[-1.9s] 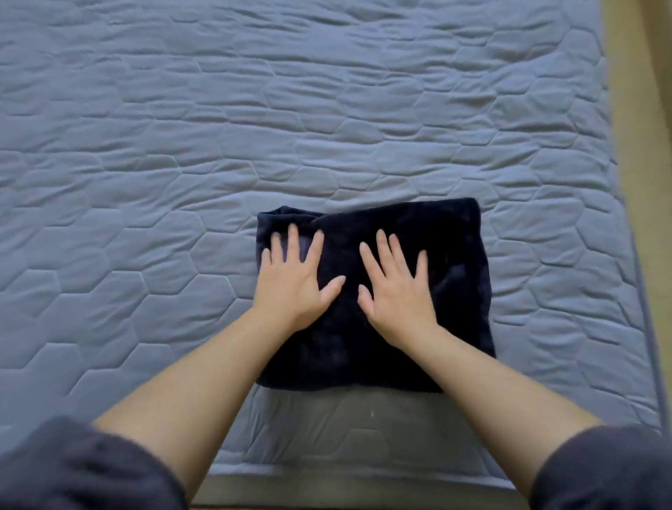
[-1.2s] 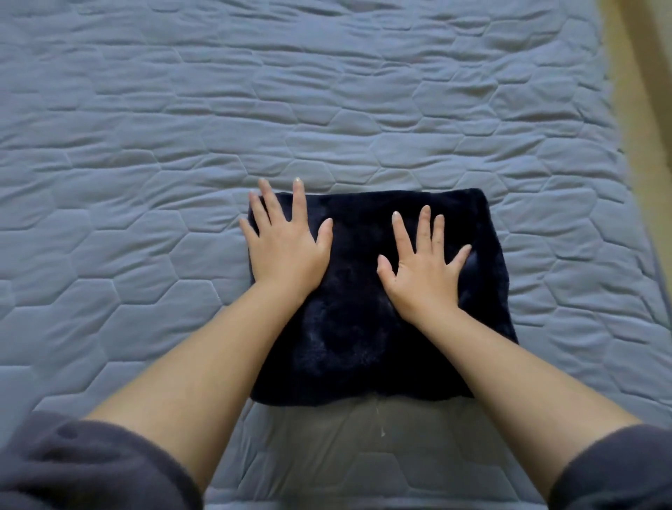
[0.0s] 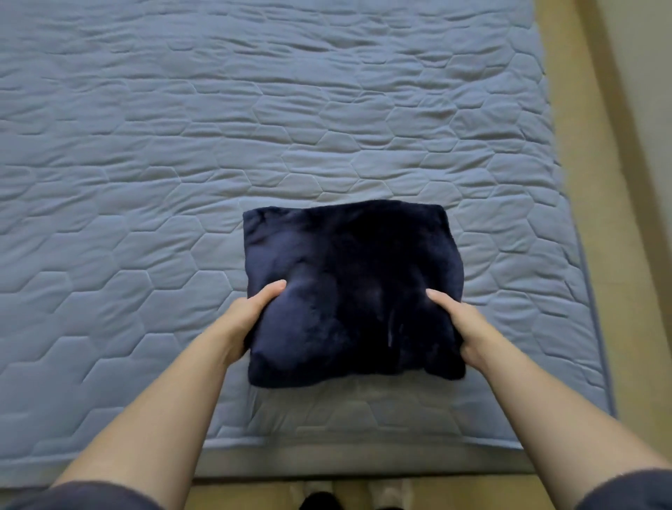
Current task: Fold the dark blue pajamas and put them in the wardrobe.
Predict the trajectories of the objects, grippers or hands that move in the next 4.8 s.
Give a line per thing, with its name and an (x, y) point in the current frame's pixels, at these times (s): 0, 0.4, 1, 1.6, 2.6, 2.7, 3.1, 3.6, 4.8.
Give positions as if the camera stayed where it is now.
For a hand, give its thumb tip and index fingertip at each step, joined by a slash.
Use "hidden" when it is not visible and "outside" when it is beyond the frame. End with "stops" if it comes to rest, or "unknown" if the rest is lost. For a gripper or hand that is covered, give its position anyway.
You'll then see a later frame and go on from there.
dark blue fleece pajamas: (355, 291) (299, 501) hidden hidden hidden hidden hidden hidden hidden
left hand: (293, 281)/(290, 296) outside unknown

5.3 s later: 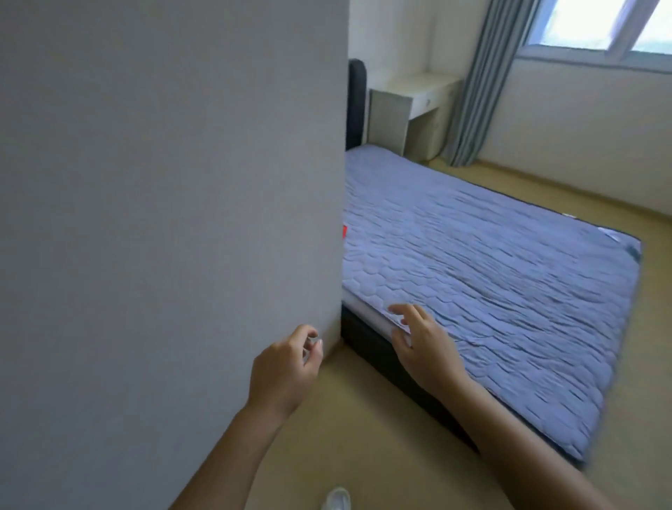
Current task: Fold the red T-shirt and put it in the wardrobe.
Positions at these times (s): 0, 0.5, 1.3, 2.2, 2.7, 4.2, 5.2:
red polo T-shirt: (344, 231) (344, 231) (333, 231) (412, 271) (458, 298) (547, 147) (557, 128)
left hand: (320, 338)/(318, 336) (404, 247)/(401, 249) (344, 255)/(332, 251) (422, 308)/(424, 310) (450, 303)/(449, 302) (546, 131)/(547, 120) (542, 66)/(549, 73)
right hand: (393, 326)/(388, 307) (433, 255)/(433, 247) (382, 262)/(379, 259) (459, 298)/(462, 306) (515, 344)/(534, 337) (593, 156)/(595, 148) (664, 86)/(658, 96)

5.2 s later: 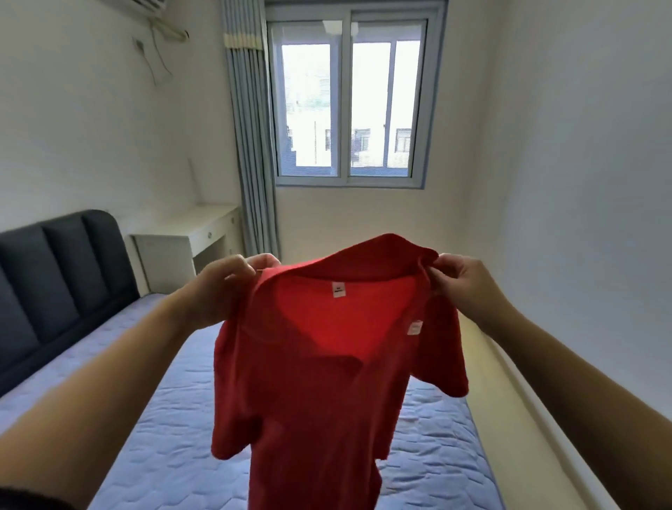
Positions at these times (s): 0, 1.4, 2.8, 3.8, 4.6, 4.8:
red polo T-shirt: (326, 410) (328, 492) (340, 498) outside outside outside
left hand: (262, 274)/(278, 278) (288, 386)/(293, 385) outside outside (260, 479)/(261, 486) (264, 478)/(260, 483)
right hand: (415, 268)/(414, 276) (427, 390)/(411, 395) outside outside (304, 506)/(306, 484) (311, 497)/(314, 480)

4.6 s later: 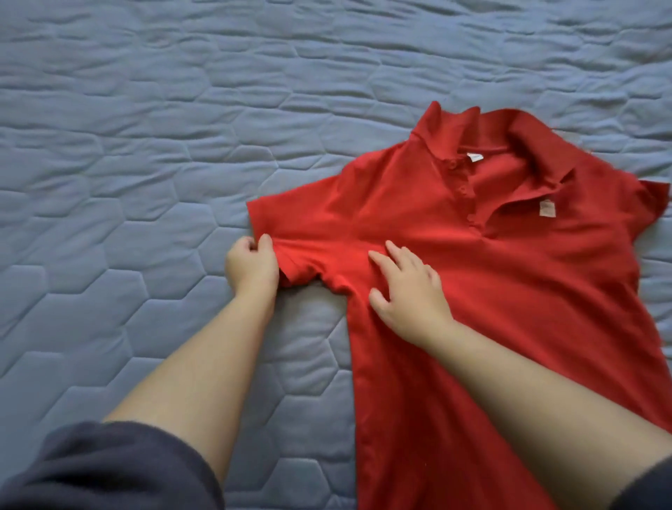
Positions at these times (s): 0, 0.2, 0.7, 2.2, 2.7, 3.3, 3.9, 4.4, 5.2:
red polo T-shirt: (494, 326) (498, 329) (486, 350) (575, 343) (497, 341) (478, 332) (525, 322) (498, 318) (501, 311)
left hand: (265, 237)/(269, 251) (272, 236)/(265, 244) (474, 293)/(467, 246) (533, 286)/(510, 245) (534, 285)/(511, 244) (544, 289)/(508, 256) (450, 219)/(430, 183) (434, 183)/(424, 181) (430, 202)/(409, 171)
right hand: (373, 287)/(372, 244) (390, 273)/(391, 238) (665, 234)/(660, 222) outside outside outside (539, 138)/(536, 139) (506, 171)/(503, 131) (505, 129)/(488, 118)

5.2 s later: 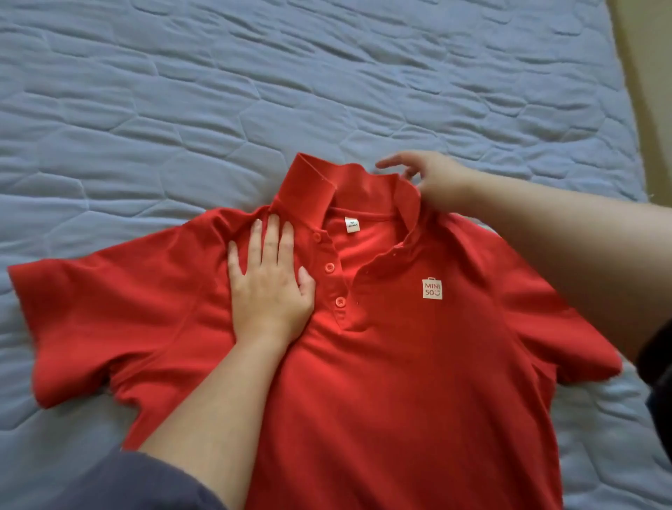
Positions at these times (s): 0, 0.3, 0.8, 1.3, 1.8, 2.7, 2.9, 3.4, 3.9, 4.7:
red polo T-shirt: (362, 442) (359, 429) (358, 417) (355, 408) (355, 410) (350, 433) (345, 473) (366, 479) (365, 472) outside
left hand: (300, 271)/(283, 229) (300, 270)/(281, 228) (300, 268)/(282, 227) (300, 269)/(282, 227) (307, 269)/(289, 221) (67, 301)/(27, 294) (78, 291)/(69, 276) (367, 424)/(334, 349) (371, 419)/(335, 348) outside/(313, 478)
right hand: (394, 192)/(379, 177) (417, 168)/(423, 176) (388, 166)/(420, 179) (312, 188)/(332, 195) (337, 171)/(339, 177) (284, 299)/(298, 253) (300, 311)/(310, 258) (613, 339)/(614, 343) (576, 343)/(567, 345) (407, 467)/(402, 380)

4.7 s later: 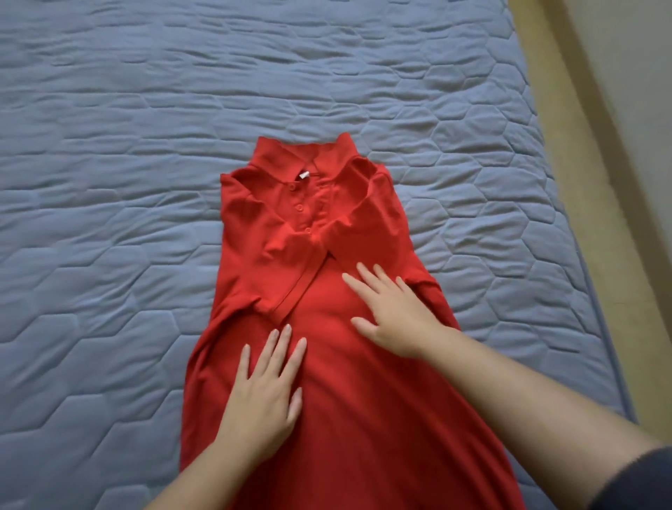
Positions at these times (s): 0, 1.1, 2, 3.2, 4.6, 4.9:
red polo T-shirt: (331, 358) (328, 364) (319, 238) (318, 312) (329, 346) (329, 346)
left hand: (297, 393)/(299, 342) outside (232, 295)/(224, 292) (186, 378)/(178, 376) (313, 282)/(303, 241) (288, 311)/(274, 272)
right hand: (352, 319)/(343, 271) outside (428, 304)/(437, 279) (444, 397)/(447, 391) (350, 286)/(355, 244) (355, 295)/(364, 255)

